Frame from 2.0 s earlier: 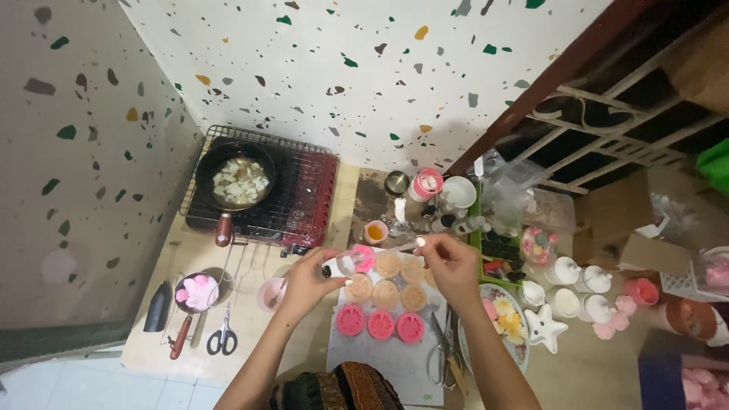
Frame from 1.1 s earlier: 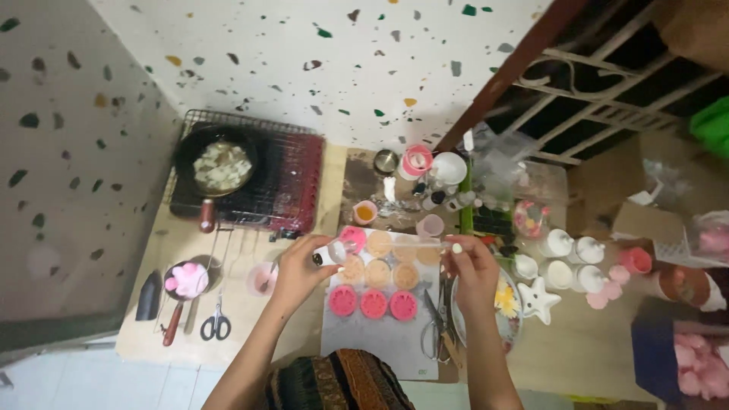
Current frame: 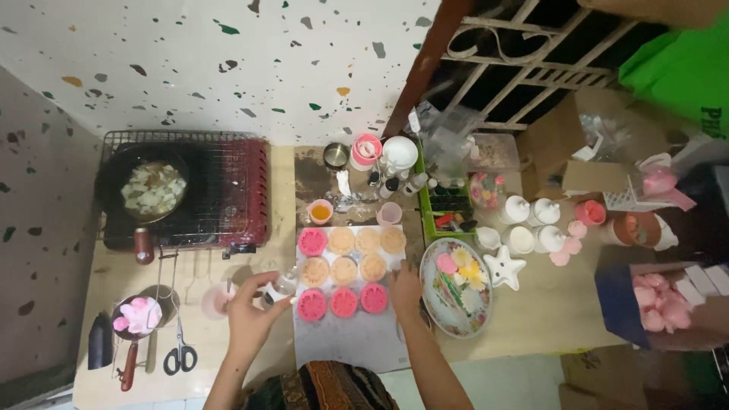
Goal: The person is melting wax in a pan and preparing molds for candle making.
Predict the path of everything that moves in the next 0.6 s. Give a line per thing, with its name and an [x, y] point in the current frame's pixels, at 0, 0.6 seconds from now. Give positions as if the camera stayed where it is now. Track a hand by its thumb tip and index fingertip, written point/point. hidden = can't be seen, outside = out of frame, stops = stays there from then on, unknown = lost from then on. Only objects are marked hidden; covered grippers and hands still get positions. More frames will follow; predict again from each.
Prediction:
small clear bottle with black cap: [277, 290] [323, 279]
left hand: [290, 300]/[275, 276] [321, 293]/[313, 264]
right hand: [394, 273]/[404, 267] [359, 282]/[354, 265]

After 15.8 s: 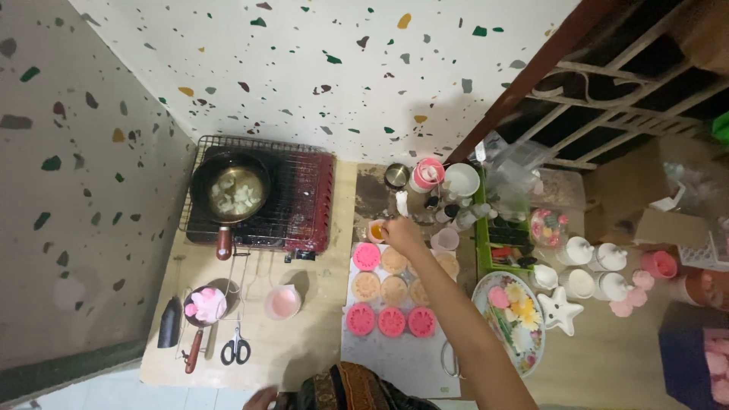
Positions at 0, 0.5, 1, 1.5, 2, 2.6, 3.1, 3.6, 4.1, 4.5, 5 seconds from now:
small pink cup of yellow liquid: [377, 231] [375, 229] [374, 225] [384, 223] [395, 240] [396, 261] [396, 263] [395, 261] [393, 261] [395, 244] [392, 273]
right hand: [382, 228]/[386, 229] [381, 228]/[384, 228] [389, 221]/[386, 215] [400, 220]/[397, 212] [406, 245]/[402, 236] [409, 283]/[407, 275] [410, 284]/[404, 275] [411, 286]/[409, 278] [409, 282]/[405, 273] [411, 273]/[401, 261] [431, 308]/[425, 291]

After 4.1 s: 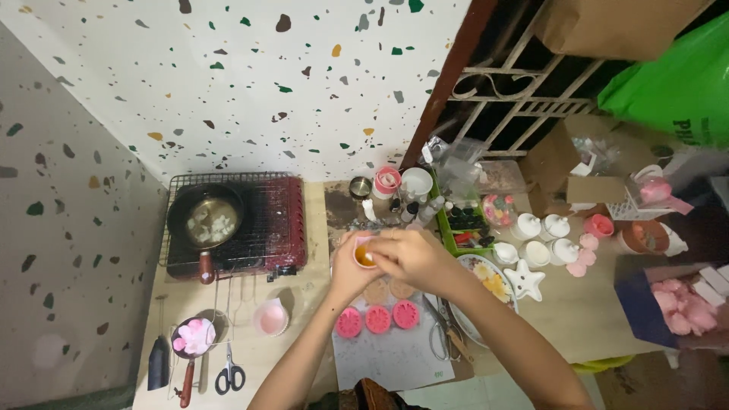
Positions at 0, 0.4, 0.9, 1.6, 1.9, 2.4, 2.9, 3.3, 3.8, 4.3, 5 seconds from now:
small pink cup of yellow liquid: [364, 254] [364, 238] [363, 258] stops
small metal stirring spoon: hidden hidden [367, 246] [365, 261] [369, 257] hidden hidden hidden hidden [369, 261] [369, 261]
left hand: [390, 263]/[374, 238] [382, 252]/[376, 226] [380, 274]/[373, 243] stops
right hand: [375, 258]/[372, 252] [374, 247]/[364, 238] [390, 263]/[383, 251] [379, 273]/[369, 254] [381, 267]/[374, 259] [378, 267]/[369, 258] stops

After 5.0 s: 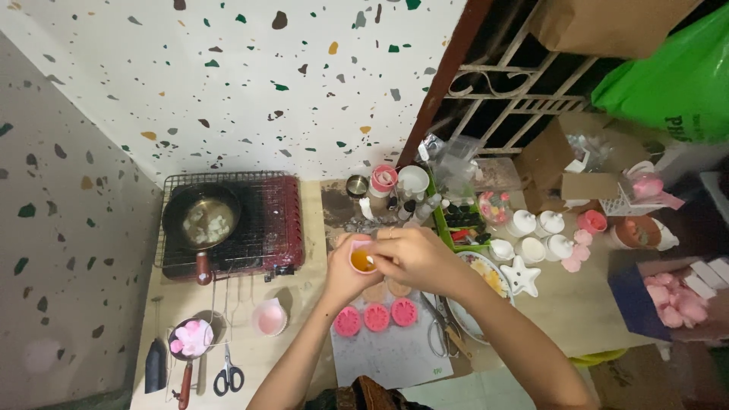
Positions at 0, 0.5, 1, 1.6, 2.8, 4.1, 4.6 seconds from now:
right hand: [376, 258]/[369, 251] [376, 260]/[368, 252] [389, 257]/[379, 248] [380, 264]/[372, 256] [377, 273]/[372, 267] [375, 263]/[364, 255] [374, 260]/[364, 252]

